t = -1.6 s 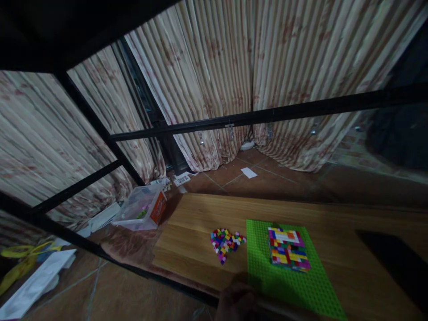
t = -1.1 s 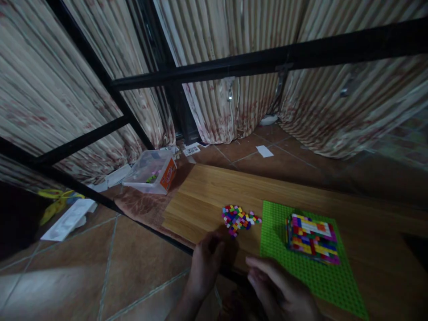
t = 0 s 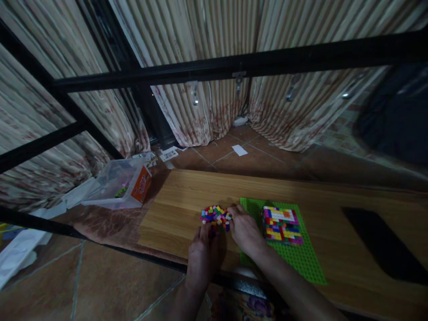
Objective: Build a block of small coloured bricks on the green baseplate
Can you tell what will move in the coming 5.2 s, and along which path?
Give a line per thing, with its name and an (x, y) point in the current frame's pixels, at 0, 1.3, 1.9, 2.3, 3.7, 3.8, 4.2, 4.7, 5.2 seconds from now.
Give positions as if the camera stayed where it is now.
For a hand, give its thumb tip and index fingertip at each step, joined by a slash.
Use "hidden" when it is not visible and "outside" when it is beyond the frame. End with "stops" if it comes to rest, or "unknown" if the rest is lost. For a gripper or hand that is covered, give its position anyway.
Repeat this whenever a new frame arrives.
handful of small coloured bricks: (227, 219) (228, 217) (212, 236) (218, 259) hidden hidden hidden hidden hidden
small magenta brick: hidden hidden hidden hidden (274, 276) (275, 277) (289, 262) (305, 244) (302, 228)
left hand: (213, 237)/(213, 226) (220, 233)/(217, 235) unknown
right hand: (234, 220)/(226, 214) (234, 215)/(229, 208) (220, 242)/(210, 233) unknown

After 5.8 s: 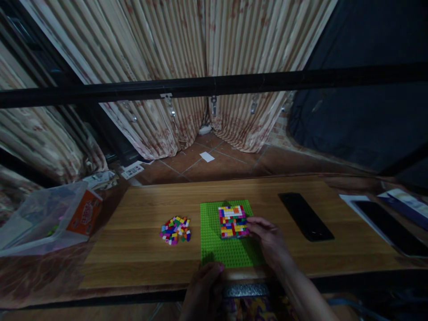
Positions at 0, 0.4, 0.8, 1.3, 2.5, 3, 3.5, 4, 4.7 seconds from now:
handful of small coloured bricks: hidden hidden hidden hidden hidden hidden (209, 277) (212, 290) (219, 286)
small pink brick: hidden hidden (221, 262) (221, 263) (242, 222) (242, 221) hidden hidden hidden
small yellow brick: hidden hidden hidden hidden hidden hidden (211, 277) (214, 289) (219, 284)
left hand: (222, 264)/(220, 273) (223, 265)/(219, 275) (219, 260)/(222, 262) (220, 259)/(221, 275) (218, 260)/(218, 275) (217, 259)/(218, 272) (202, 250)/(218, 254) (203, 254)/(223, 263) (222, 262)/(224, 264)
right hand: (247, 224)/(248, 220) (246, 224)/(247, 221) (246, 235)/(246, 232) (224, 269)/(216, 262) (244, 224)/(242, 221) (243, 222)/(243, 220) (243, 223)/(243, 219) (220, 278)/(205, 276) (229, 265)/(222, 261)

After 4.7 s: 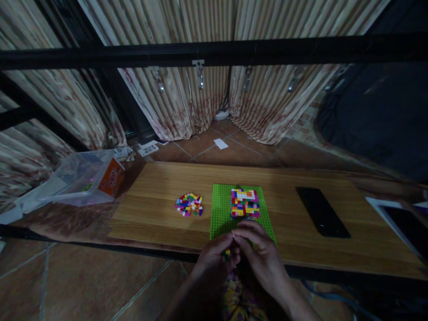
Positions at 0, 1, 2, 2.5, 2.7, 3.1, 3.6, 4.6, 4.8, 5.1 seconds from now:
handful of small coloured bricks: (227, 254) (223, 251) (220, 245) (221, 249) (223, 246) hidden hidden hidden (215, 254) (215, 253)
small yellow brick: (227, 252) hidden (222, 243) (224, 245) (230, 240) (237, 232) (247, 222) (246, 204) hidden hidden
left hand: (233, 235)/(234, 238) (229, 233)/(234, 236) (211, 220)/(228, 226) (213, 220)/(232, 226) (221, 225)/(230, 231) (233, 237)/(230, 246) (228, 234)/(230, 239) (224, 234)/(226, 239) stops
right hand: (239, 239)/(232, 235) (255, 206)/(253, 205) (255, 218)/(252, 213) (228, 249)/(219, 238) (232, 245)/(225, 240) (237, 243)/(232, 245) (251, 227)/(245, 222) (249, 207)/(245, 207) stops

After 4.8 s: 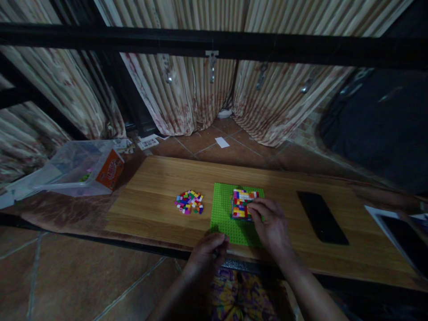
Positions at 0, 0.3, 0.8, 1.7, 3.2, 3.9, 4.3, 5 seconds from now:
handful of small coloured bricks: (215, 254) (215, 253) (215, 255) hidden (223, 262) (221, 254) (220, 249) (225, 256)
small white brick: hidden hidden hidden hidden hidden hidden (225, 244) (245, 223)
left hand: (225, 235)/(226, 239) (225, 235)/(226, 239) (225, 235)/(225, 239) (227, 234)/(228, 237) (232, 254)/(232, 243) (224, 232)/(229, 233) (217, 232)/(227, 228) (228, 237)/(233, 235)
right hand: (252, 209)/(247, 207) (253, 208)/(249, 207) (256, 207)/(256, 202) (257, 204)/(256, 201) (252, 206)/(250, 205) (253, 215)/(248, 207) (246, 234)/(240, 222) (250, 225)/(243, 221)

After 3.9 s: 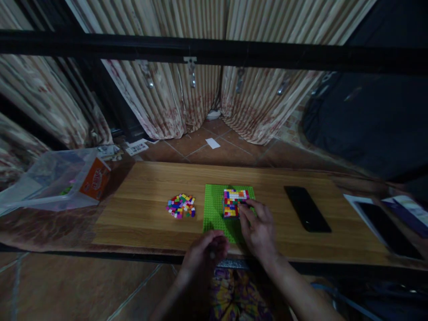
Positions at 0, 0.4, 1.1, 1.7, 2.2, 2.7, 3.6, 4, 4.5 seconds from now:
small white brick: hidden (218, 245) (236, 222) (237, 205) hidden hidden hidden hidden hidden
small red brick: hidden (209, 246) hidden hidden hidden hidden (221, 241) (227, 235) (227, 237)
left hand: (216, 233)/(221, 233) (209, 234)/(219, 228) (220, 238)/(225, 235) (218, 238)/(222, 236) (219, 238)/(222, 237) (210, 227)/(221, 231) (217, 229)/(225, 235) (221, 233)/(225, 239) (225, 235)/(226, 241)
right hand: (243, 213)/(239, 206) (237, 233)/(231, 222) (241, 223)/(234, 220) (240, 206)/(235, 206) (241, 212)/(236, 205) (238, 215)/(237, 205) (224, 243)/(218, 241) (229, 238)/(226, 238) (229, 240)/(223, 237)

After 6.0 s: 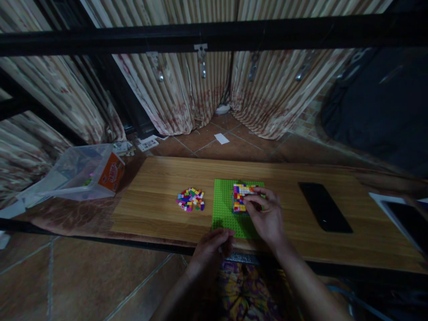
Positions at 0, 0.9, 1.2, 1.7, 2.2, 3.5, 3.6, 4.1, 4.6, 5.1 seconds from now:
small green brick: hidden (226, 237) (228, 235) (232, 231) (240, 199) hidden hidden hidden hidden hidden
small white brick: hidden (224, 245) (227, 247) (225, 246) (220, 245) hidden hidden (239, 204) hidden hidden
left hand: (229, 231)/(232, 233) (212, 218)/(229, 223) (215, 218)/(233, 223) (215, 220)/(230, 225) (216, 222)/(227, 225) (207, 217)/(225, 220) (208, 218)/(227, 221) (214, 213)/(226, 213) (237, 212)/(237, 201) (240, 215)/(239, 201)
right hand: (248, 201)/(245, 201) (242, 237)/(234, 229) (232, 243)/(222, 237) (237, 235)/(231, 233) (243, 202)/(239, 200) (220, 246)/(214, 242) (221, 244)/(216, 245) (243, 209)/(236, 207) (242, 200)/(239, 198) (244, 205)/(238, 201)

